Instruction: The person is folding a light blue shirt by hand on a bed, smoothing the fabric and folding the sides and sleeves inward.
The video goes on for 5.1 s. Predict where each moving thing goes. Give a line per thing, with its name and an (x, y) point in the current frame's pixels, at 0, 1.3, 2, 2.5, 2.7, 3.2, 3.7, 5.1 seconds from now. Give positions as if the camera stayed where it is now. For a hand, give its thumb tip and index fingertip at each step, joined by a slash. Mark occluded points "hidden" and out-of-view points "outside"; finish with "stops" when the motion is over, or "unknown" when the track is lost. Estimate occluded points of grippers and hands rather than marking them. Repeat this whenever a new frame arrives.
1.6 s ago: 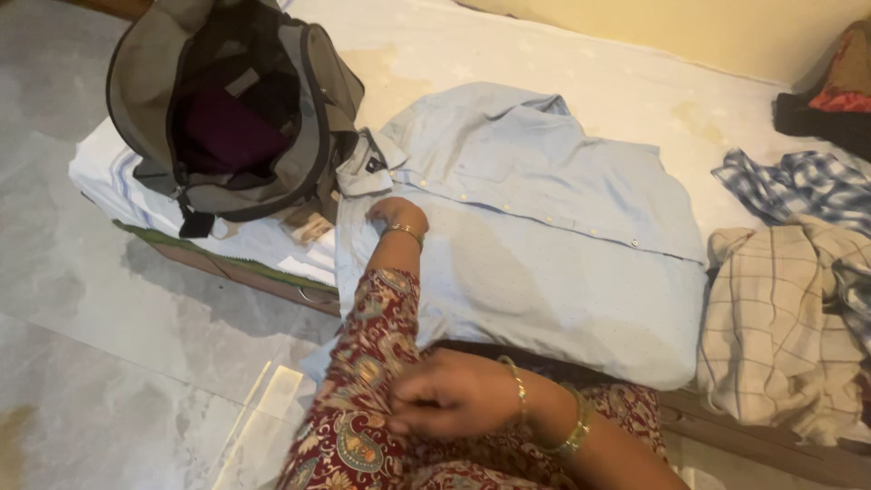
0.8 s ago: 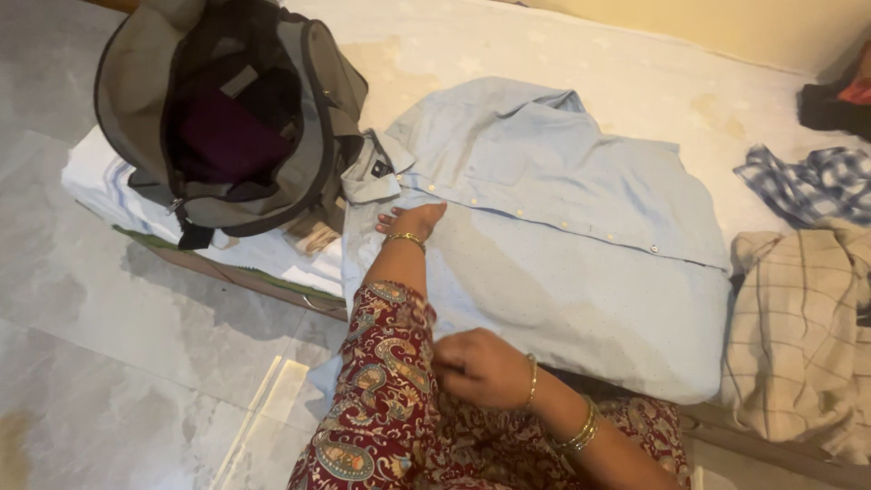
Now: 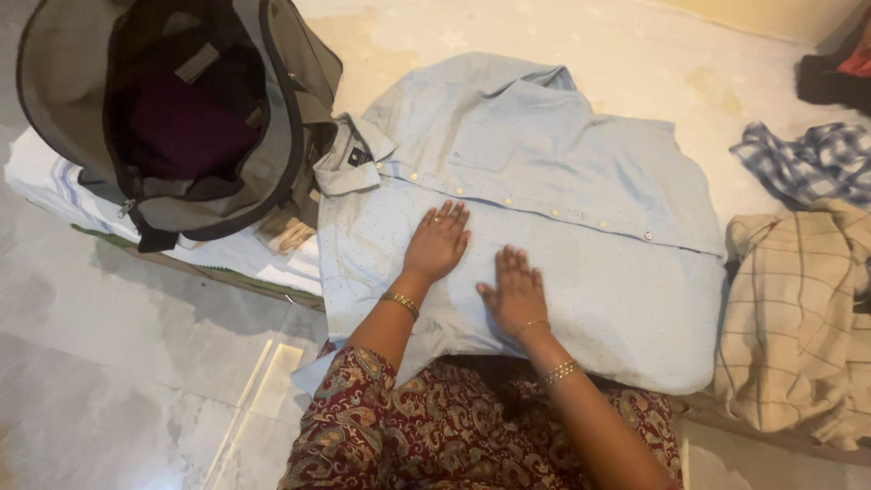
left hand: (468, 233)/(465, 211) (469, 233)/(457, 204) (470, 235)/(459, 204) (467, 219)/(445, 196) (464, 215)/(444, 196) (410, 182)/(437, 177) (452, 77)/(490, 53) (445, 83)/(484, 68)
right hand: (475, 280)/(499, 244) (466, 267)/(472, 259) (400, 384)/(421, 382) (442, 476)/(454, 466) (420, 433)/(411, 432) (514, 296)/(542, 260) (623, 276)/(662, 265) (457, 268)/(455, 252)

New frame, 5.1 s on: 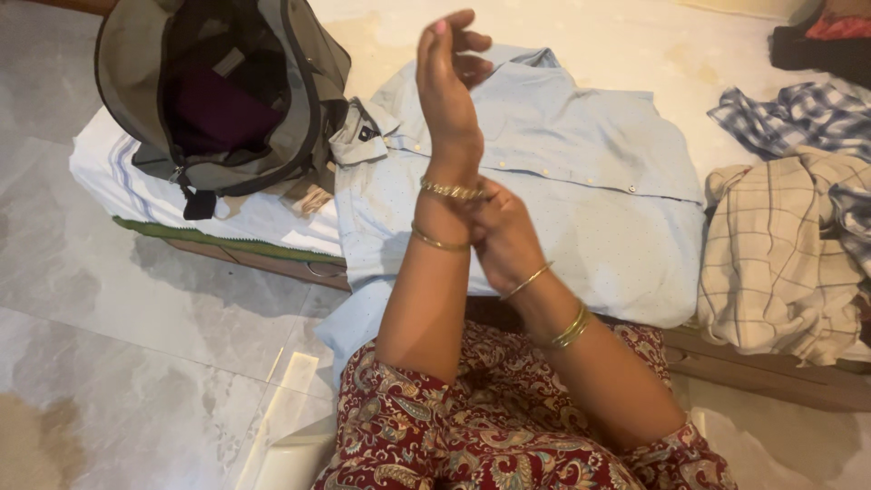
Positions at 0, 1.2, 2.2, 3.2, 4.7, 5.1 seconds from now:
left hand: (437, 29)/(470, 19) (465, 83)/(477, 75) (463, 204)/(450, 183) (420, 212)/(397, 191) (414, 209)/(394, 188) (410, 207)/(388, 185)
right hand: (454, 191)/(452, 187) (487, 171)/(445, 186) (505, 204)/(528, 187) (593, 260)/(639, 249) (441, 242)/(454, 209) (521, 222)/(541, 204)

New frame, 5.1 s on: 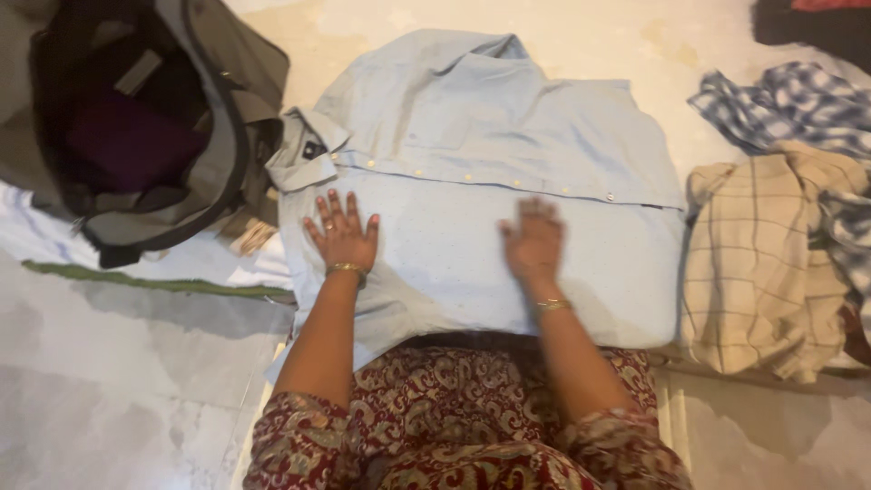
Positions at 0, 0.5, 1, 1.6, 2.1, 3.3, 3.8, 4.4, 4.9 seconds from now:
left hand: (374, 217)/(347, 193) (374, 221)/(348, 196) (454, 215)/(437, 184) (454, 216)/(438, 184) (452, 205)/(424, 178) (460, 200)/(433, 185) (448, 201)/(432, 171) (456, 198)/(437, 174) (463, 199)/(437, 195)
right hand: (502, 225)/(524, 201) (640, 248)/(676, 237) (550, 227)/(587, 203) (545, 193)/(577, 222) (527, 232)/(559, 202) (498, 202)/(531, 220) (482, 233)/(495, 200) (455, 203)/(488, 177) (457, 189)/(481, 218)

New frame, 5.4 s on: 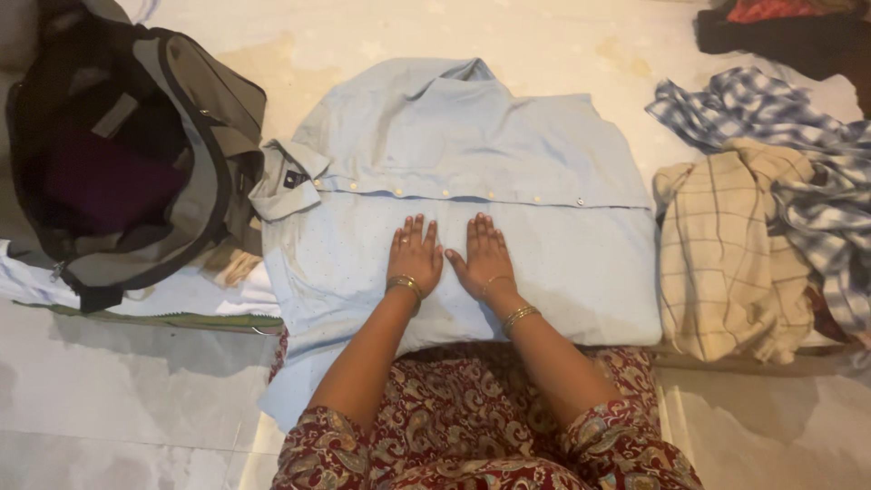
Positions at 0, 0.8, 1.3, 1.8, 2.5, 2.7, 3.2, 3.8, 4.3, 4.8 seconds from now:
left hand: (438, 246)/(430, 219) (464, 222)/(429, 203) (470, 216)/(438, 239) (460, 240)/(432, 210) (489, 257)/(468, 222) (495, 246)/(470, 212) (512, 224)/(476, 233) (495, 247)/(467, 218) (455, 249)/(428, 217) (434, 233)/(409, 206)
right hand: (447, 249)/(473, 218) (467, 215)/(505, 205) (469, 208)/(498, 237) (486, 244)/(517, 216) (513, 241)/(554, 219) (512, 229)/(551, 210) (510, 220)/(540, 246) (534, 253)/(562, 227) (554, 253)/(597, 229) (552, 230)/(589, 213)

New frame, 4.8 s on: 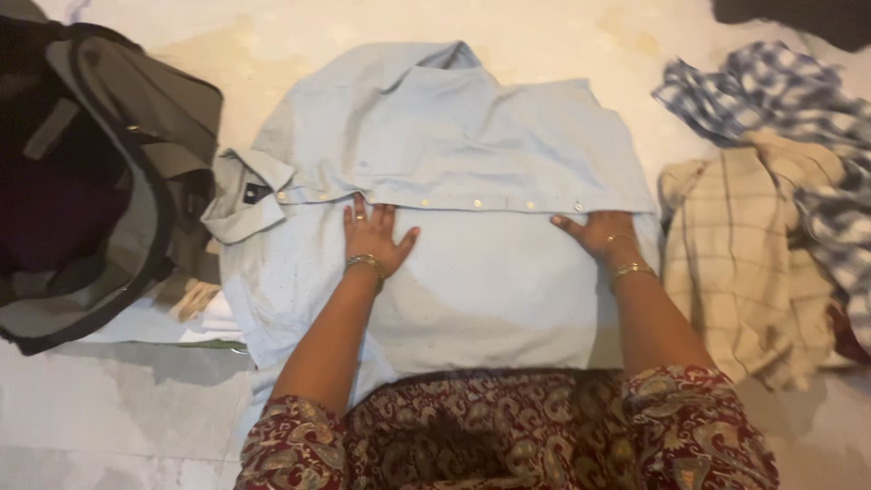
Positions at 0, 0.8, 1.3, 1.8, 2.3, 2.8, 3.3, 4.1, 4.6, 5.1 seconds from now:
left hand: (416, 230)/(387, 199) (408, 222)/(385, 200) (397, 230)/(367, 200) (389, 204)/(367, 191) (387, 198)/(369, 205) (318, 237)/(304, 211) (283, 254)/(258, 224) (285, 267)/(264, 237) (285, 263)/(255, 238) (254, 291)/(212, 276)
right hand: (547, 220)/(588, 197) (557, 218)/(590, 195) (438, 267)/(444, 227) (396, 232)/(395, 195) (396, 227)/(398, 193) (556, 245)/(570, 216) (614, 240)/(658, 235) (386, 271)/(393, 229) (659, 270)/(697, 259) (654, 302)/(671, 305)

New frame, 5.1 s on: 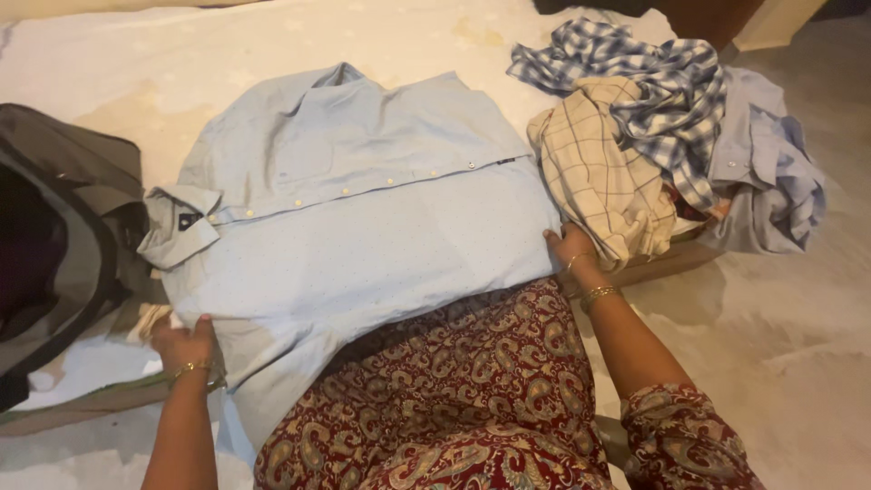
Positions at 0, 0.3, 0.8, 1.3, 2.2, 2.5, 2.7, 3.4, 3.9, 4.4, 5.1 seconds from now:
light blue button-up shirt: (365, 195) (363, 197) (375, 213) (395, 262) (395, 262) (395, 262) (395, 262) (398, 264) (403, 273) (398, 261) (398, 261)
left hand: (209, 316)/(166, 313) (196, 311)/(182, 323) (164, 344)/(158, 357) (193, 424)/(189, 423) (355, 227)/(338, 210) (354, 226)/(335, 208) (352, 226)/(332, 207) (223, 225)/(218, 209) (209, 236)/(203, 240) (404, 231)/(392, 212) (275, 251)/(244, 235)
right hand: (547, 232)/(564, 234) (547, 223)/(554, 226) (587, 229)/(594, 231) (605, 285)/(621, 287) (379, 224)/(394, 190) (459, 191)/(479, 167) (506, 182)/(530, 162) (511, 183)/(535, 165) stops

